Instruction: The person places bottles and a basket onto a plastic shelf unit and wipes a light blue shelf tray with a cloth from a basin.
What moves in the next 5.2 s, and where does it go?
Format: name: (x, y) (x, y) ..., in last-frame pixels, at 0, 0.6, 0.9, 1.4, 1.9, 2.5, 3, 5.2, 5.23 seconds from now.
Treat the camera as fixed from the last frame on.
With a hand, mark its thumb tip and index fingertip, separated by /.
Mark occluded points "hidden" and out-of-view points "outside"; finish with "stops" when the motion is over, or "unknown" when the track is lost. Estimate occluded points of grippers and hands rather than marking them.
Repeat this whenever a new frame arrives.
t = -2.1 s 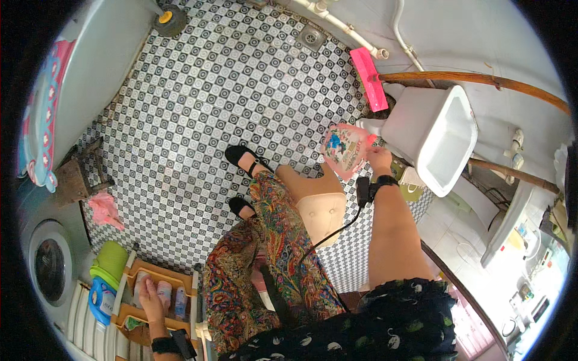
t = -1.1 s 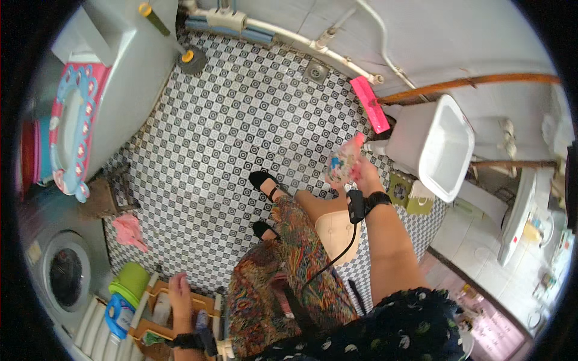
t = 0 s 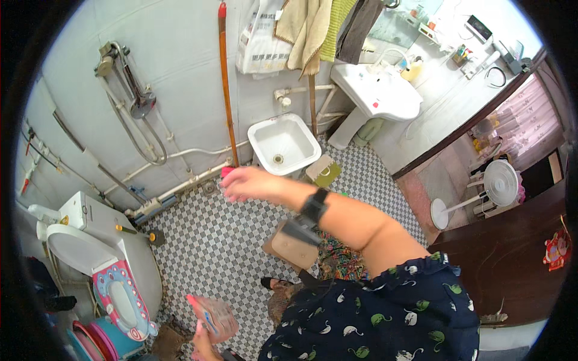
pink detergent refill pouch: (215, 318) (211, 306) (209, 274) (238, 237) (211, 299) outside outside outside outside
small pink screw cap: (375, 105) (375, 105) (372, 107) (305, 117) (182, 281) outside outside outside outside
left hand: (201, 326)/(203, 324) (202, 313)/(199, 310) (202, 280)/(194, 280) (233, 245)/(224, 238) (212, 332)/(202, 325) outside outside outside outside
right hand: (229, 192)/(224, 187) (381, 115)/(382, 115) (370, 110)/(372, 105) (308, 120)/(302, 115) (189, 275)/(176, 283) outside outside outside/(266, 358) outside

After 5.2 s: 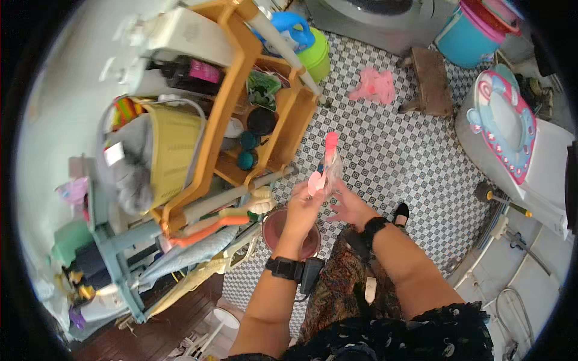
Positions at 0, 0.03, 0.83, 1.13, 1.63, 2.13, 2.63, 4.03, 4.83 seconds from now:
pink detergent refill pouch: (329, 168) (333, 165) (294, 113) stops
dark pink plastic basin: (291, 235) (291, 235) (291, 235) (291, 235) (291, 235) (291, 235) (291, 235) (301, 225) (358, 197)
left hand: (319, 193)/(320, 186) (322, 189)/(322, 183) (303, 150)/(298, 142) (303, 228)/(302, 223) (309, 308)/(308, 310) (294, 334)/(295, 333) (229, 298)/(221, 293) (154, 292)/(149, 287) (152, 292)/(152, 286)
right hand: (339, 179)/(333, 186) (337, 172)/(327, 179) (311, 123)/(299, 124) (345, 157)/(339, 161) (409, 187)/(407, 181) (413, 174)/(412, 172) (384, 213)/(384, 213) (330, 218)/(335, 217) (398, 173)/(398, 174)

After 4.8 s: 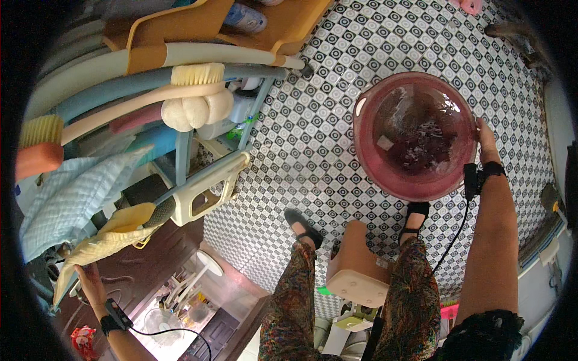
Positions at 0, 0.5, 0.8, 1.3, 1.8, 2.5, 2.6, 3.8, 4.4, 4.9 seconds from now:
white spray bottle with purple trigger: hidden hidden hidden hidden hidden hidden hidden (90, 358) (135, 303) (186, 264)
navy pump bottle: hidden hidden hidden hidden hidden hidden hidden hidden (91, 341) (197, 247)
left hand: (75, 267)/(78, 254) (88, 256)/(90, 249) (98, 240)/(101, 237) (88, 287)/(87, 279) unknown
right hand: (476, 118)/(471, 121) (492, 193)/(496, 185) (534, 218)/(540, 199) unknown

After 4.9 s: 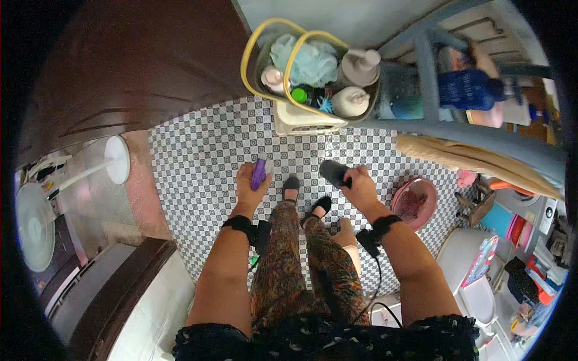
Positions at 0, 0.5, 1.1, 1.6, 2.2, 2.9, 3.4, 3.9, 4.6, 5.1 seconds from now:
white spray bottle with purple trigger: (263, 170) (274, 153) (270, 156) stops
navy pump bottle: (335, 173) (306, 158) stops
black pump bottle: hidden hidden hidden hidden hidden hidden (396, 212) (327, 154) (320, 151) (320, 151)
white bottle with yellow pump: hidden hidden hidden hidden hidden hidden (245, 212) (266, 182) stops
left hand: (268, 174)/(260, 169) (280, 162)/(273, 152) (242, 189)/(239, 191) (495, 155)/(483, 157) unknown
right hand: (347, 187)/(348, 179) (308, 168)/(311, 163) (343, 194)/(345, 185) (505, 232)/(505, 223) unknown

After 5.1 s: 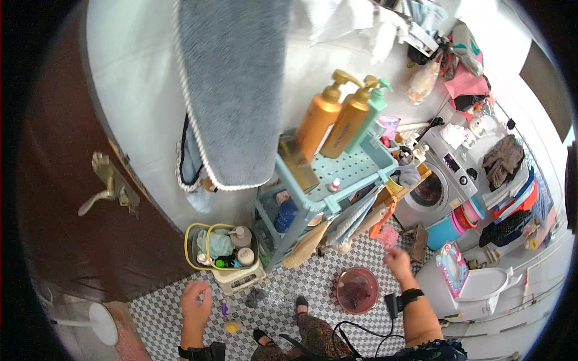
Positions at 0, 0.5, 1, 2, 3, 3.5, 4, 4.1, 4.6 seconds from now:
orange bottle with gold pump: (318, 123) (318, 133) (312, 133) (200, 349) (226, 348) (226, 338) stops
gold-brown pump bottle: (347, 125) (347, 125) (355, 130) (386, 254) (240, 316) stops
left hand: (209, 294)/(207, 293) (332, 107)/(331, 74) (325, 81)/(329, 71) (196, 350)/(189, 346) (241, 358)/(234, 357) (242, 353)/(231, 344) (223, 336)/(221, 338) (218, 322)/(216, 325) (302, 179)/(298, 161)
right hand: (384, 256)/(383, 250) (373, 106)/(370, 85) (370, 104)/(367, 97) (426, 189)/(423, 183) (250, 323)/(248, 323) (254, 317)/(242, 316) (312, 293)/(307, 289) (334, 277)/(333, 276) (394, 120)/(396, 106)

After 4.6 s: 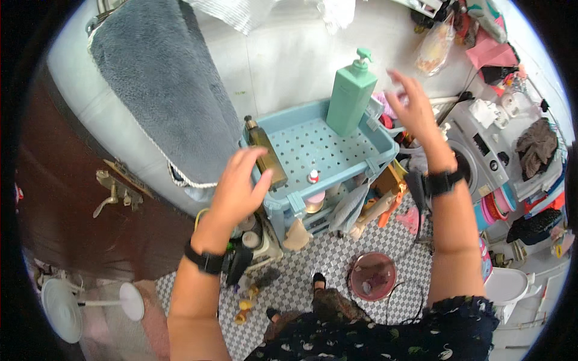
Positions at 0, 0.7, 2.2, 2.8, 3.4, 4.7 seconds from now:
mint green square pump bottle: (350, 99) (357, 99) hidden (301, 281) (276, 292) (273, 294)
olive translucent bottle: (266, 155) (253, 167) (187, 272) (245, 319) (259, 314) (261, 313)
left hand: (266, 173)/(262, 154) (251, 120)/(234, 120) (132, 241)/(126, 234) (240, 321)/(236, 322) (264, 321)/(260, 319) (228, 298)/(228, 297)
right hand: (387, 95)/(390, 76) (368, 61)/(369, 61) unknown

